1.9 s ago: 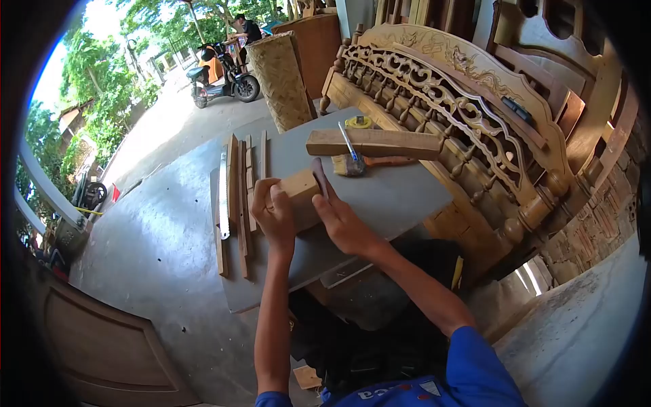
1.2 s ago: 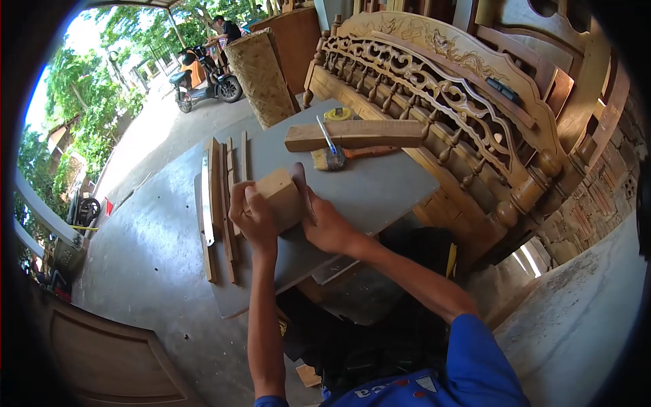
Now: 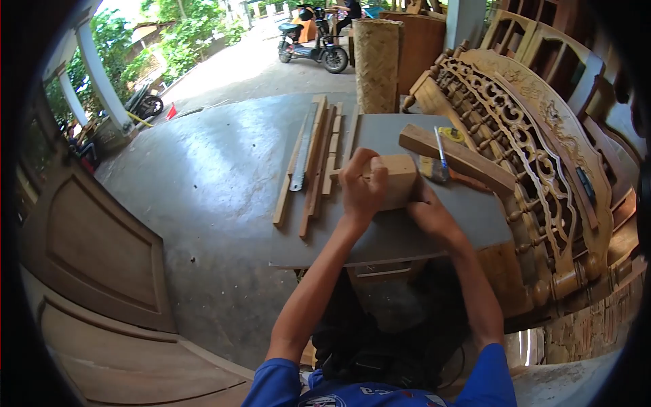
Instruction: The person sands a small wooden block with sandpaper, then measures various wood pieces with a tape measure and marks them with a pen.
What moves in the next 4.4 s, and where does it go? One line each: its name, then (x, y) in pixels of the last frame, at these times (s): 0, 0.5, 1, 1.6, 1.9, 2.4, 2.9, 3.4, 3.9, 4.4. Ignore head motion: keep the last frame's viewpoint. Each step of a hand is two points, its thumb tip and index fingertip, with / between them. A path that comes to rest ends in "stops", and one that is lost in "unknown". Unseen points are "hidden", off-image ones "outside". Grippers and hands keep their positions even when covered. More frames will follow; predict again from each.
reddish-brown sandpaper sheet: (419, 184) (417, 182) (414, 183) (427, 171) (425, 170) (419, 177) (416, 178) (415, 179) (420, 181) (428, 187)
left hand: (374, 158)/(376, 160) (375, 161)/(376, 162) (373, 161)/(375, 162) (371, 158)/(373, 158) (373, 159)/(373, 161) (374, 159)/(374, 161) (373, 162)/(374, 163) (372, 161)/(374, 161) (389, 159)/(391, 152) (403, 155)/(391, 163)
right hand: (410, 206)/(403, 159) (408, 210)/(401, 167) (405, 204)/(415, 157) (414, 198)/(416, 147) (415, 202)/(411, 156) (404, 202)/(412, 154) (407, 206)/(414, 153) (409, 207)/(415, 151) (403, 209)/(416, 160) (462, 182)/(423, 161)

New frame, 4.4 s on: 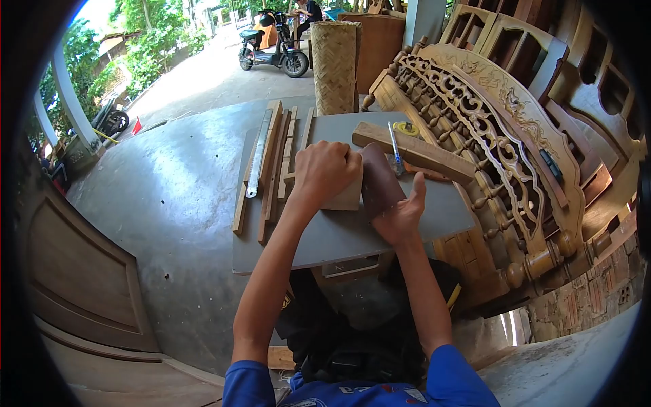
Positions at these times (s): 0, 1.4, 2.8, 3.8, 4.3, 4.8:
reddish-brown sandpaper sheet: (379, 181) (368, 168) (357, 184) (345, 153) (359, 171) (382, 176)
left hand: (351, 153)/(341, 161) (352, 154)/(341, 168) (348, 152)/(337, 165) (342, 165)/(333, 169) (350, 152)/(339, 164) (358, 161)/(350, 165)
right hand: (414, 173)/(372, 156) (369, 141)/(351, 129) (353, 169)/(350, 155) (353, 115)/(347, 91) (364, 139)/(353, 121) (515, 253)/(522, 218)

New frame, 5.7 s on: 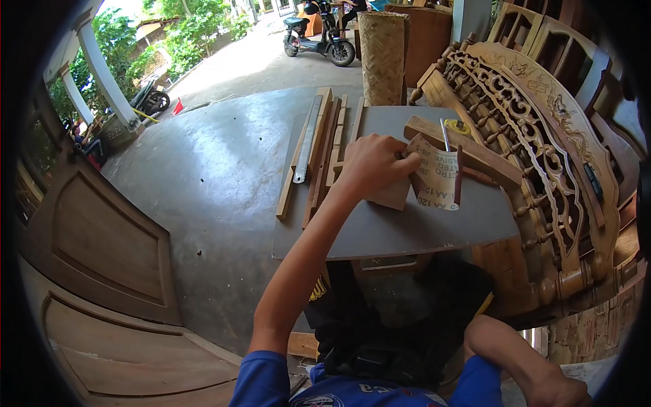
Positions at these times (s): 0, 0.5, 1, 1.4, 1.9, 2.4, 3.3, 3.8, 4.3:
small wooden block: (391, 189) (391, 188) (391, 188) (393, 182) (387, 190) (383, 186) (397, 186) (395, 196) (404, 180)
reddish-brown sandpaper sheet: (435, 174) (434, 173) (415, 180) (408, 194) (399, 179) (398, 191) (423, 217) (432, 213) (431, 212)
left hand: (416, 159)/(402, 159) (416, 157)/(400, 160) (419, 165)/(405, 162) (418, 145)/(407, 153) (400, 142)/(390, 151) (392, 139)/(384, 151) (410, 162)/(385, 145) (405, 182)/(393, 148) (397, 204)/(404, 170)

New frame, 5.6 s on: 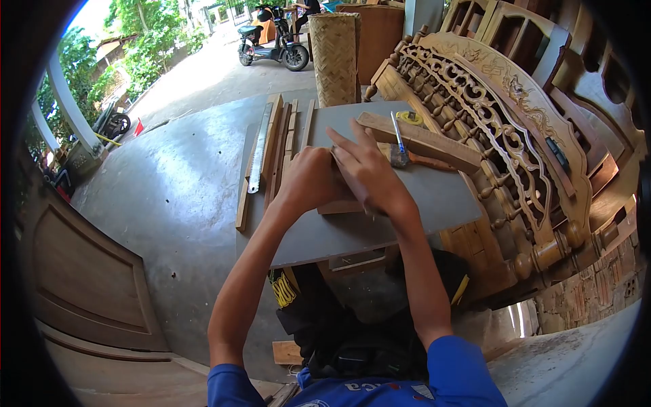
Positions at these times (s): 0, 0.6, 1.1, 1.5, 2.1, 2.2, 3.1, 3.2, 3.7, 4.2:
small wooden block: (339, 190) (340, 188) (346, 181) (346, 180) (348, 179) (338, 179) (351, 178) (333, 200) (340, 188) (352, 175)
reddish-brown sandpaper sheet: (356, 186) (354, 177) (375, 185) (374, 192) (372, 209) (370, 198) (365, 178) (367, 178) (375, 179) (365, 191)
left hand: (348, 191)/(333, 170) (343, 184)/(330, 171) (357, 193)/(337, 168) (354, 192)/(335, 168) (353, 191)/(338, 167) (357, 188)/(336, 173) (359, 198)/(332, 184) (355, 198)/(331, 186) (352, 195)/(330, 185) (350, 202)/(330, 191)
right hand: (335, 157)/(328, 134) (337, 132)/(347, 107) (359, 122)/(343, 105) (372, 134)/(350, 124) (373, 146)/(343, 146) (361, 123)/(334, 122) (287, 209)/(278, 170) unknown

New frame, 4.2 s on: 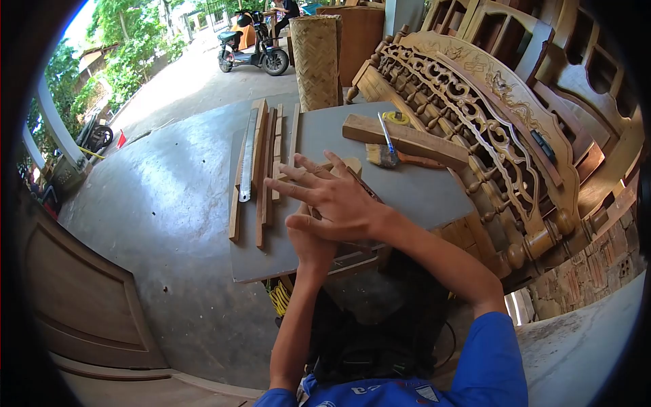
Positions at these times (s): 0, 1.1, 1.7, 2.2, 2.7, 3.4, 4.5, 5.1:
small wooden block: (346, 178) (346, 178) (341, 206) (338, 199) (334, 192) hidden (341, 196) (347, 201)
reddish-brown sandpaper sheet: (361, 193) (356, 202) (370, 206) (362, 230) (372, 189) (379, 182) (349, 136) (330, 142)
left hand: (345, 205)/(323, 195) (348, 213)/(327, 197) (338, 211)/(328, 191) (335, 217)/(327, 196) (339, 208)/(314, 184) (345, 214)/(331, 191) (359, 210)/(333, 199) (356, 210)/(347, 175)
right hand: (291, 217)/(279, 167) (290, 245)/(259, 197) (306, 181)/(299, 146) (301, 210)/(288, 161) (326, 137)/(323, 122) (279, 211)/(299, 188) (352, 83)/(341, 98) (416, 174)/(419, 160)

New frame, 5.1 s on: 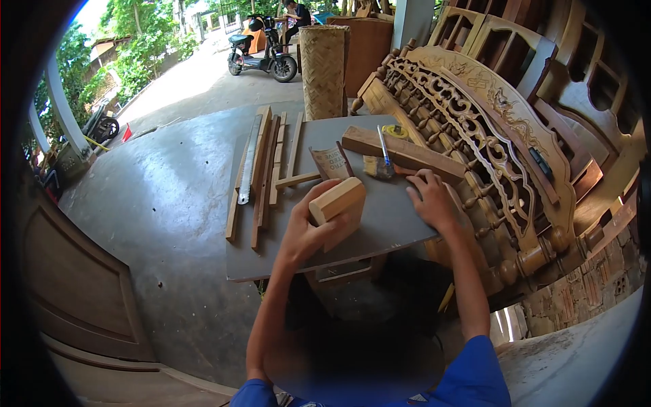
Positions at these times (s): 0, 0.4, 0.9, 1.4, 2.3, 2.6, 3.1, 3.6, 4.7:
small wooden block: (339, 210) (340, 193) (332, 188) (340, 184) (344, 172) (347, 166) (354, 183) (355, 197) (357, 199)
paintbrush with wooden handle: (399, 171) (404, 185) (401, 189) (380, 200) (332, 199) (335, 186) (401, 134) (393, 194) (420, 202)
left hand: (347, 218)/(341, 185) (338, 186)/(348, 159) (322, 163)/(332, 161) (347, 190)/(336, 162) (346, 189)/(333, 161) (346, 185)/(335, 160) (356, 193)/(348, 167) (350, 206)/(360, 180) (351, 216)/(364, 189)
right hand: (411, 187)/(414, 174) (417, 200)/(422, 186) (414, 194)/(417, 181) (389, 208)/(394, 194) (314, 206)/(312, 192) (316, 182)/(318, 171) (387, 133)/(391, 141) (369, 201)/(365, 186) (393, 195)/(391, 194)

